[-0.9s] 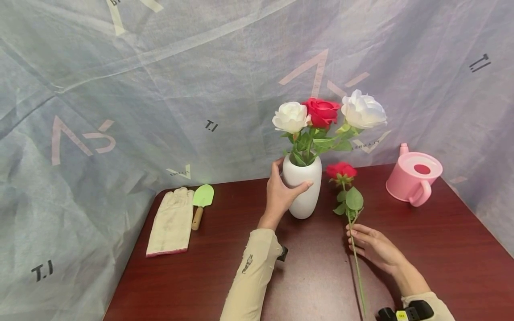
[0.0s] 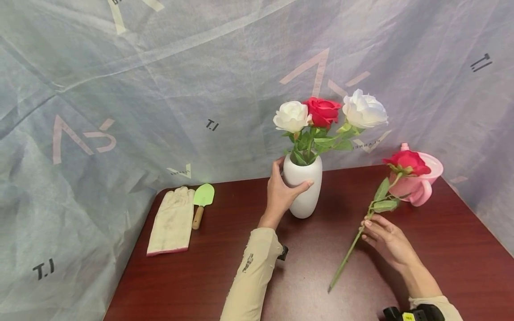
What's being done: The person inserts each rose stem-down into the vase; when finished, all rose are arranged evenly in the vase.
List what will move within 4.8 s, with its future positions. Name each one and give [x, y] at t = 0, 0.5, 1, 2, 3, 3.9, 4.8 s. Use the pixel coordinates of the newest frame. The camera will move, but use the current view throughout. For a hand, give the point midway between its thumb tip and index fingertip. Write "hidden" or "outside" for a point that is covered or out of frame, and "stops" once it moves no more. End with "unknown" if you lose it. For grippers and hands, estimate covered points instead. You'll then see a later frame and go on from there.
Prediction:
long-stemmed red rose: [385, 193] [416, 195] [435, 196] [433, 181] [424, 160] [413, 148] [405, 133]
right hand: [369, 223] [388, 214] [404, 202] [394, 173] [382, 153] [371, 148] [353, 144]

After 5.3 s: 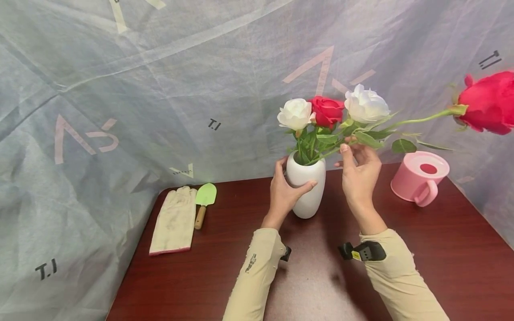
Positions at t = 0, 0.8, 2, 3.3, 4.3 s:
long-stemmed red rose: [403, 124] [389, 114] [377, 112] [358, 120] [347, 122]
right hand: [346, 142] [331, 150] [327, 156] [337, 164] [336, 136]

